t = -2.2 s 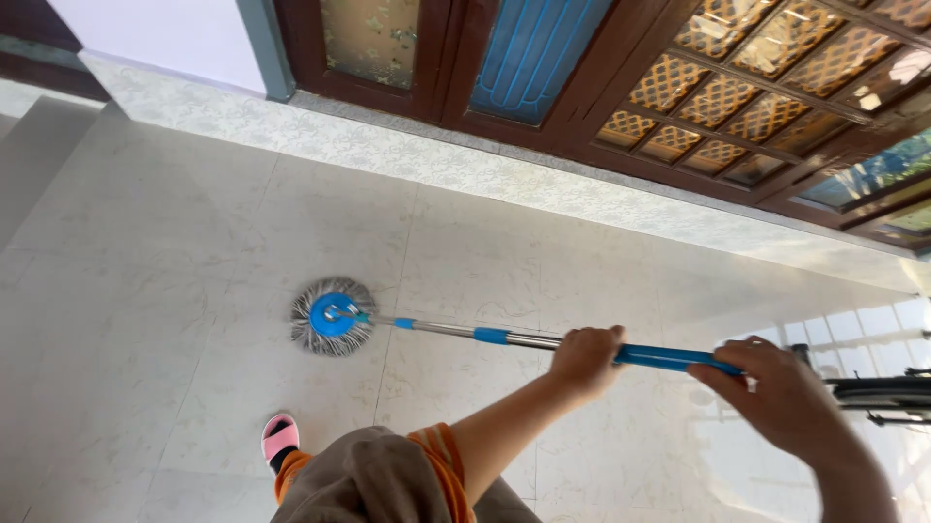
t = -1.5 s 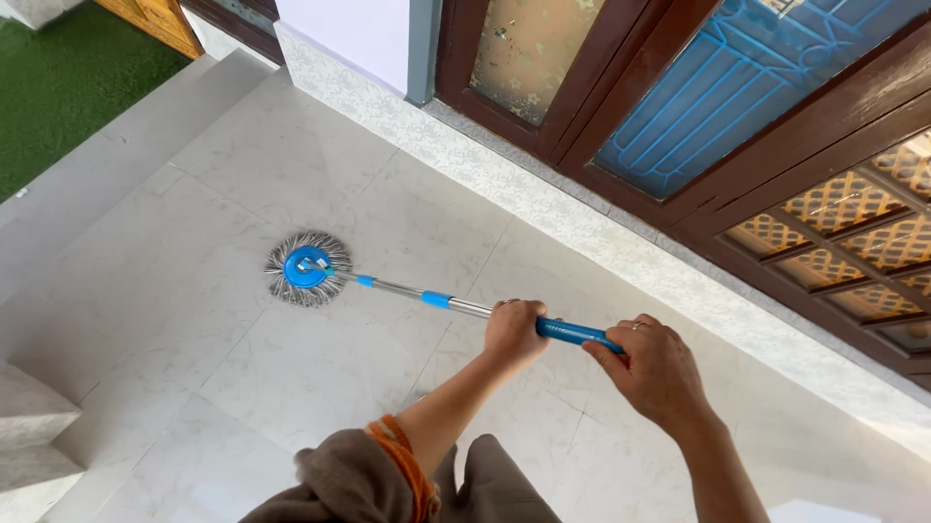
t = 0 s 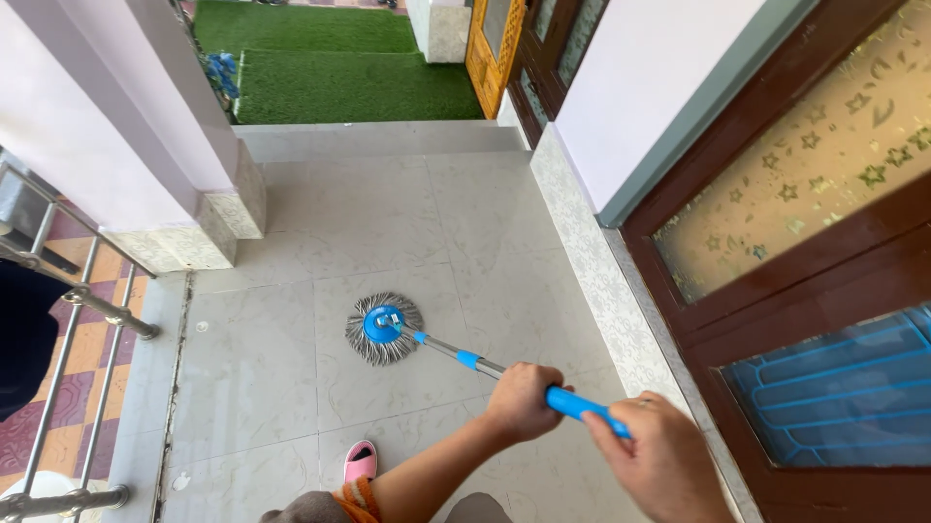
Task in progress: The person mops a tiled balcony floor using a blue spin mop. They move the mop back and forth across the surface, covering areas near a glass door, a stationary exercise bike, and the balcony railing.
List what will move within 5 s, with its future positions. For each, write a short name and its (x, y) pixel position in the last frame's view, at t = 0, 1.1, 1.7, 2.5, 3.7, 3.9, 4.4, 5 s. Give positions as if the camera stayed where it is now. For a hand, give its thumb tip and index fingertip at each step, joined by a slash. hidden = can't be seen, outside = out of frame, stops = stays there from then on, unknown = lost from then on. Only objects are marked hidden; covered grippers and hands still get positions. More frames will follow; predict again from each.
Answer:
blue spin mop: (467, 359) (410, 260) (371, 252) (363, 259) (288, 182) (303, 180) (382, 232) (396, 212)
left hand: (571, 392)/(544, 407) (453, 291)/(437, 310) (404, 306)/(402, 306) (427, 320)/(400, 332) (336, 230)/(328, 233) (348, 234)/(339, 235) (466, 290)/(447, 293) (455, 263)/(437, 269)
right hand: (589, 419)/(625, 446) (434, 302)/(458, 325) (387, 300)/(410, 324) (393, 331)/(412, 350) (307, 223)/(320, 239) (324, 222)/(334, 239) (451, 286)/(474, 301) (430, 269)/(450, 283)

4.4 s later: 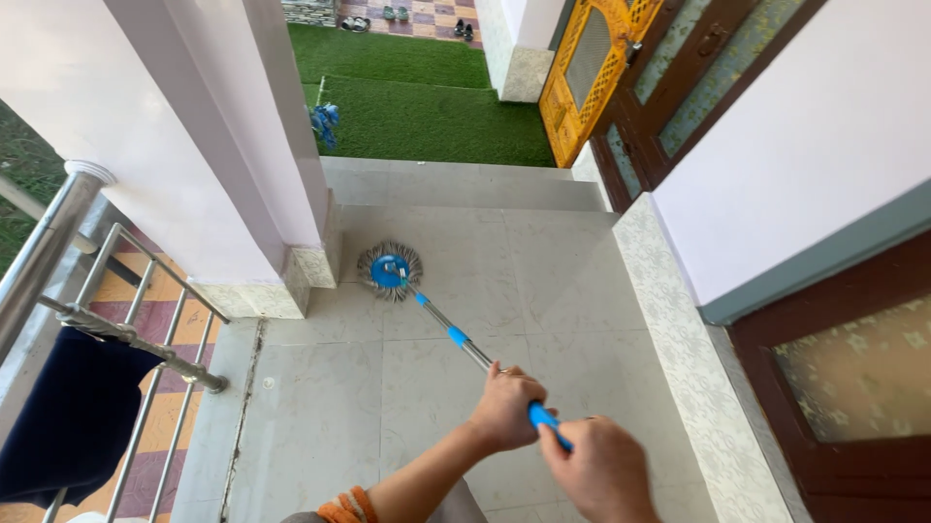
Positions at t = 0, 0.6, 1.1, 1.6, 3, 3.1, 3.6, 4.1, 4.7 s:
blue spin mop: (457, 336) (477, 316) (449, 257) (511, 326) (535, 260) (547, 287) (658, 395) (594, 314) (642, 344)
left hand: (553, 418)/(530, 420) (542, 384)/(522, 393) (483, 320)/(486, 301) (574, 380)/(560, 353) (564, 328)/(570, 313) (584, 347)/(585, 344) (710, 459)/(712, 461) (589, 367)/(607, 340) (659, 395)/(665, 387)
right hand: (544, 430)/(574, 458) (520, 406)/(545, 431) (472, 325)/(486, 341) (592, 428)/(620, 462) (577, 332)/(594, 357) (600, 362)/(620, 391) (756, 496)/outside (635, 396)/(651, 419) (741, 436)/(769, 463)

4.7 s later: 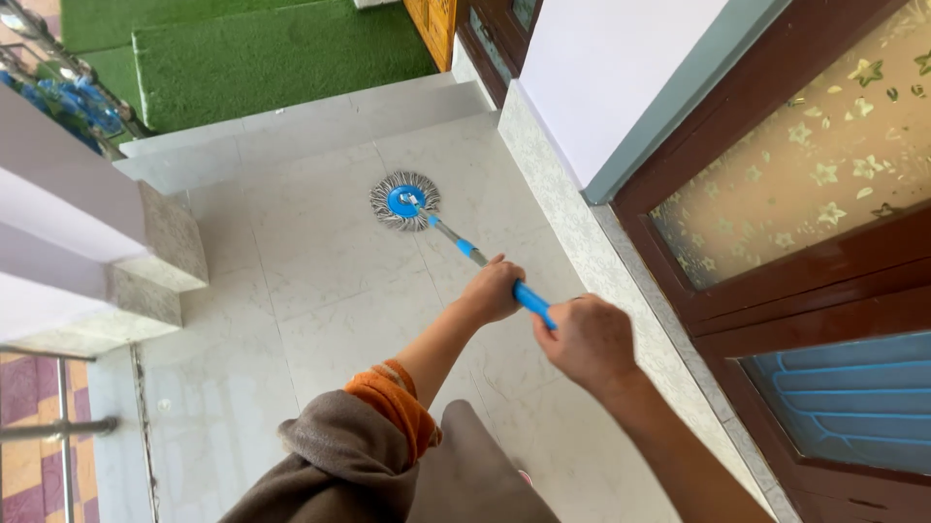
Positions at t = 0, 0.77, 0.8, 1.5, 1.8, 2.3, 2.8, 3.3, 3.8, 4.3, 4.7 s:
blue spin mop: (465, 247) (561, 216) (554, 212) (521, 166) (589, 198) (767, 278) (678, 212) (617, 130) (601, 127) (699, 278) (679, 307)
left hand: (516, 298)/(520, 289) (608, 261)/(588, 265) (602, 252)/(581, 258) (555, 227)/(539, 212) (623, 253)/(610, 244) (784, 314)/(788, 313) (688, 270)/(699, 258) (613, 188)/(626, 184) (596, 186)/(607, 179) (723, 337)/(725, 338) (732, 360)/(734, 359)
right hand: (541, 322)/(566, 344) (608, 289)/(629, 301) (601, 282)/(620, 291) (551, 237)/(566, 249) (648, 269)/(672, 281) (908, 331)/outside (750, 282)/(777, 295) (656, 196)/(674, 203) (640, 197)/(660, 210) (801, 373)/(832, 382) (827, 388)/(898, 413)

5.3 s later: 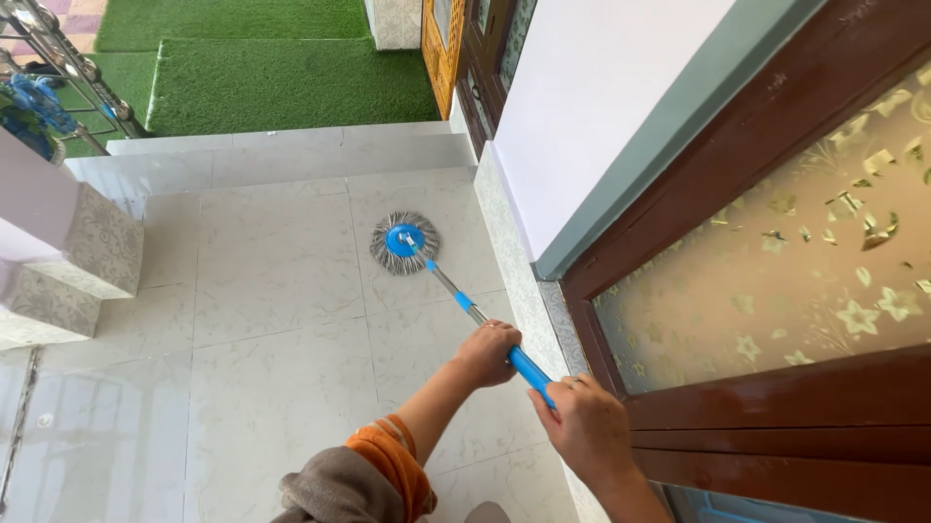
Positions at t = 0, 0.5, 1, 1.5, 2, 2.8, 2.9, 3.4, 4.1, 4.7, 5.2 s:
blue spin mop: (464, 301) (456, 326) (504, 485) outside outside outside outside outside outside outside outside
left hand: (512, 360)/(514, 358) (523, 381)/(502, 389) (564, 498)/(541, 506) outside outside outside outside outside outside outside outside
right hand: (532, 392)/(558, 410) (522, 430)/(551, 451) outside outside outside unknown

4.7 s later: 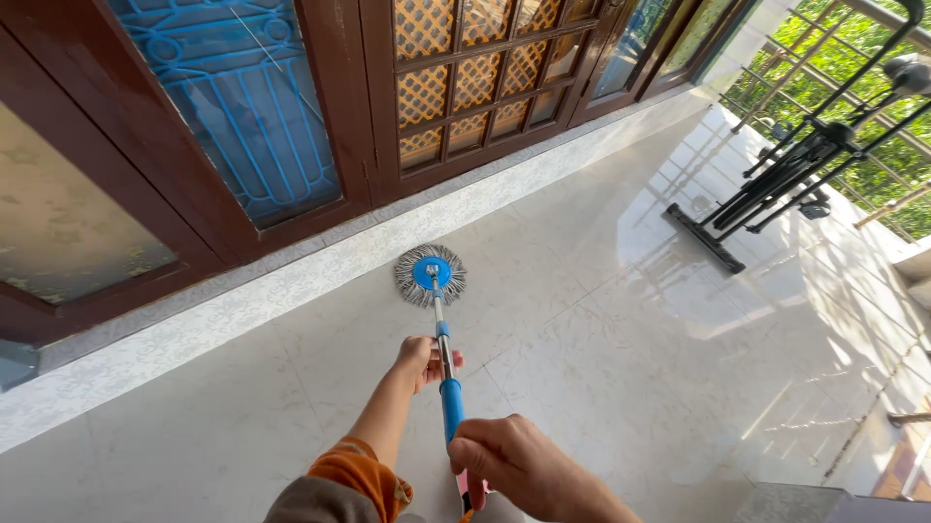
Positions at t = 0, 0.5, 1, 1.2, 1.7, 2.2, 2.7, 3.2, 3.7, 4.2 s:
blue spin mop: (442, 330) (454, 341) (461, 325) (467, 301) (478, 266) (426, 258) (444, 236) (495, 183) (481, 193) (453, 231)
left hand: (433, 344)/(450, 347) (462, 371)/(461, 377) (463, 357)/(469, 361) (467, 331)/(468, 331) (475, 294)/(477, 293) (410, 280)/(415, 281) (421, 280)/(426, 272) (465, 233)/(470, 232) (466, 233)/(471, 241) (433, 256)/(453, 258)
right hand: (446, 438)/(460, 479) (450, 391)/(447, 402) (455, 372)/(457, 376) (459, 343)/(460, 347) (467, 303)/(465, 303) (376, 291)/(383, 294) (414, 270)/(410, 272) (475, 214)/(486, 209) (455, 224)/(463, 219) (348, 197)/(357, 207)

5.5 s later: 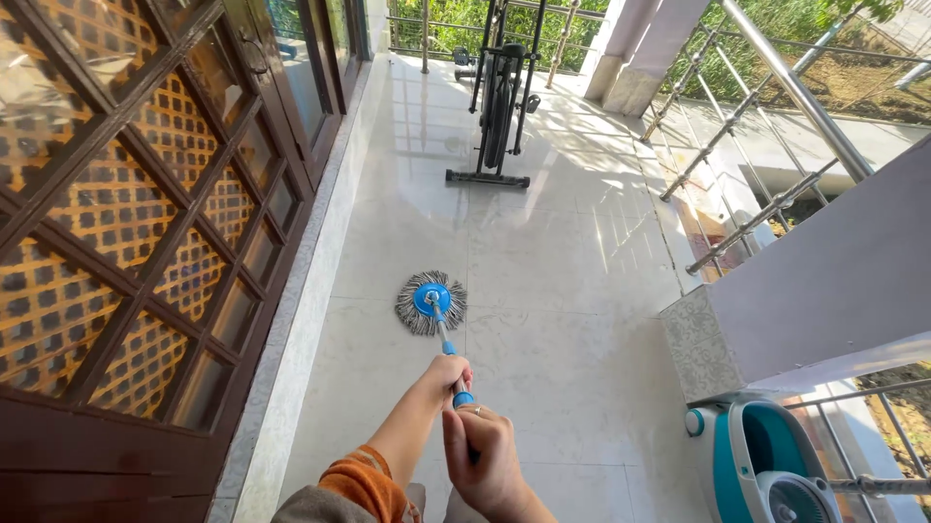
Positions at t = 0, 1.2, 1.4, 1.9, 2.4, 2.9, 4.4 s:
blue spin mop: (448, 347) (439, 217) (442, 203) (464, 197) (484, 183) (497, 168) (540, 176)
left hand: (465, 377)/(462, 373) (449, 257)/(458, 245) (449, 247)/(461, 234) (476, 239)/(482, 226) (496, 218)/(499, 225) (509, 225)/(515, 213) (548, 224)/(549, 231)
right hand: (452, 413)/(475, 450) (440, 246)/(435, 255) (442, 230)/(438, 237) (473, 232)/(471, 234) (482, 197)/(486, 213) (500, 184)/(501, 203) (565, 189)/(571, 202)

